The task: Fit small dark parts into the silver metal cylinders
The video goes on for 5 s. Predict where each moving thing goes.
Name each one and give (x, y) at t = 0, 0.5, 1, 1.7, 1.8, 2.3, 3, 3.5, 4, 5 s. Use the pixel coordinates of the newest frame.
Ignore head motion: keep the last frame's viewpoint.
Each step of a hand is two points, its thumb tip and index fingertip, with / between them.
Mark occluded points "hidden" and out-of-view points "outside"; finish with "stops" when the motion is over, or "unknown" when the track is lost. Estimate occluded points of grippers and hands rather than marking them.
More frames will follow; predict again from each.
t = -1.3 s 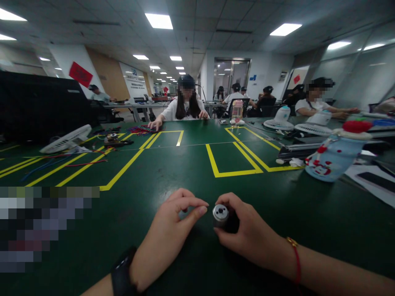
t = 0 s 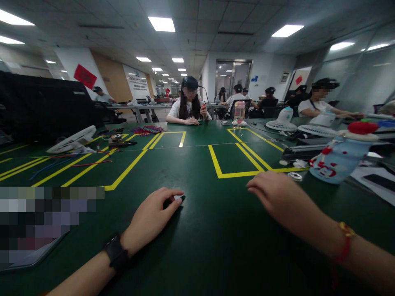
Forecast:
silver metal cylinder: (293, 181) (293, 181) (234, 198) (220, 213) (221, 213) (245, 193) (287, 180) (287, 180) (288, 180) (222, 211)
small dark ring part: hidden hidden hidden (210, 205) (210, 218) (209, 222) hidden hidden hidden (214, 200)
left hand: (182, 197)/(184, 193) (182, 199)/(185, 194) (182, 199)/(185, 195) (208, 205)/(212, 206) (207, 217)/(211, 217) (204, 215)/(210, 209) (184, 194)/(187, 193) (185, 196)/(188, 194) (185, 196)/(188, 195) (213, 202)/(216, 200)
right hand: (254, 190)/(250, 191) (292, 172)/(295, 169) (241, 197)/(233, 184) (221, 227)/(216, 203) (223, 229)/(216, 204) (243, 200)/(241, 181) (224, 231)/(208, 232) (289, 170)/(291, 174) (284, 174)/(287, 167) (223, 223)/(219, 201)

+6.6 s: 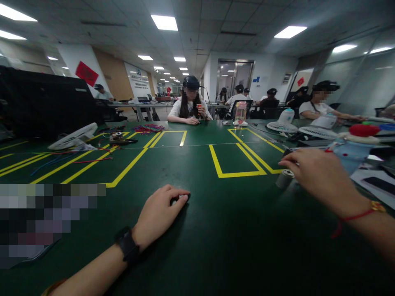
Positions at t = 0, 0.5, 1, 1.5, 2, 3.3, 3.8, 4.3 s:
silver metal cylinder: (285, 178) (285, 178) (284, 180) (214, 218) (222, 214) (287, 179) (287, 179) (284, 181)
left hand: (187, 196)/(190, 193) (187, 196)/(190, 194) (187, 196)/(190, 194) (188, 196)/(191, 194) (210, 207)/(213, 205) (190, 196)/(192, 195) stops
right hand: (281, 165)/(283, 166) (287, 167)/(294, 172) (281, 172)/(285, 164) (222, 225)/(208, 204) (224, 228)/(217, 210) (254, 186)/(250, 186) (287, 170)/(289, 173) (283, 172)/(290, 166)

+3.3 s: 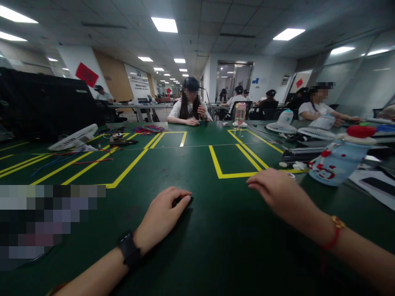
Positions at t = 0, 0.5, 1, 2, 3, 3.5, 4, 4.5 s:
silver metal cylinder: (288, 177) (288, 177) (284, 181) (220, 212) (287, 179) stops
small dark ring part: hidden hidden hidden (216, 199) (209, 220) hidden hidden hidden
left hand: (190, 195)/(193, 195) (190, 196)/(193, 196) (190, 196)/(193, 197) (214, 199)/(218, 200) (191, 197)/(194, 196) stops
right hand: (253, 186)/(250, 186) (287, 170)/(289, 173) (283, 172)/(289, 166) (220, 228)/(214, 199) (272, 178)/(280, 165) (252, 185)/(251, 185) (291, 167)/(293, 170) (287, 169)/(293, 164)

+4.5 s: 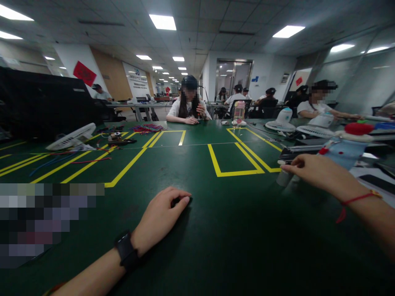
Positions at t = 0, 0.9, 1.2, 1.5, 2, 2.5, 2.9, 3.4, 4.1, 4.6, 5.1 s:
silver metal cylinder: (285, 177) (218, 211) (224, 211) (235, 199) (282, 179) (282, 179) (282, 179) (282, 179) (282, 179) (281, 180) (217, 210)
small dark ring part: hidden (218, 202) (211, 218) (209, 221) (209, 221) hidden hidden hidden hidden hidden hidden
left hand: (190, 197)/(193, 197) (215, 202)/(221, 203) (208, 216)/(212, 215) (200, 207)/(204, 198) (192, 198)/(195, 195) (192, 199)/(195, 196) (192, 199)/(195, 197) (192, 199)/(195, 197) (193, 199)/(195, 197) (192, 199)/(195, 197) (194, 198)/(199, 194)
right hand: (285, 167)/(291, 162) (218, 227)/(215, 190) (224, 222)/(217, 202) (237, 204)/(231, 184) (245, 193)/(238, 176) (274, 171)/(277, 171) (281, 168)/(284, 170) (286, 169)/(285, 169) (288, 169)/(289, 168) (281, 174)/(283, 166) (220, 223)/(212, 198)

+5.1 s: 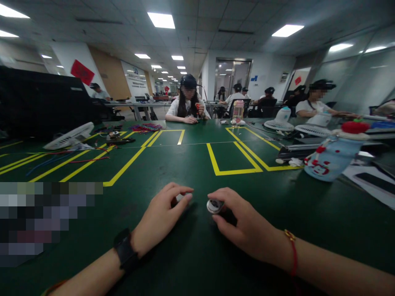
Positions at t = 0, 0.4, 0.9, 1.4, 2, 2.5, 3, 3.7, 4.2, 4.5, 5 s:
silver metal cylinder: (214, 208) (219, 208) (260, 173) (288, 179) (288, 179) (288, 179) (288, 179) (215, 207) (223, 208) (270, 169) (281, 177)
small dark ring part: hidden (207, 195) (207, 220) (207, 220) hidden hidden hidden (215, 202) (209, 217) (207, 218) hidden
left hand: (193, 196)/(198, 193) (207, 199)/(211, 200) (189, 193)/(192, 188) (188, 192)/(190, 193) (187, 193)/(191, 195) (188, 194)/(191, 196) (188, 194)/(191, 196) (211, 203)/(218, 197) (208, 221)/(211, 215) (189, 192)/(190, 185) (191, 196)/(193, 190)
right hand: (218, 221)/(210, 196) (221, 222)/(214, 197) (258, 181)/(256, 168) (232, 207)/(219, 191) (291, 167)/(291, 168) (294, 166)/(294, 166) unknown

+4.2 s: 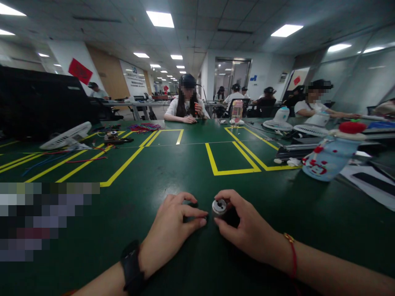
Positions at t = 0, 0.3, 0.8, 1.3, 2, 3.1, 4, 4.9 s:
silver metal cylinder: (220, 209) (267, 169) (278, 177) (278, 177) (278, 177) (252, 174) (218, 209) (280, 180)
small dark ring part: (207, 218) (205, 219) hidden hidden hidden hidden (207, 215) (261, 183)
left hand: (205, 221)/(209, 215) (186, 193)/(188, 185) (188, 197)/(191, 191) (188, 198)/(191, 192) (188, 197)/(191, 192) (188, 198)/(192, 193) (205, 217)/(209, 217) (183, 203)/(189, 203)
right hand: (222, 221)/(217, 203) (264, 174)/(263, 165) (218, 224)/(203, 217) (281, 165)/(283, 169) (283, 162)/(284, 166) (256, 175)/(250, 166) (220, 225)/(211, 197) (208, 220)/(203, 218)

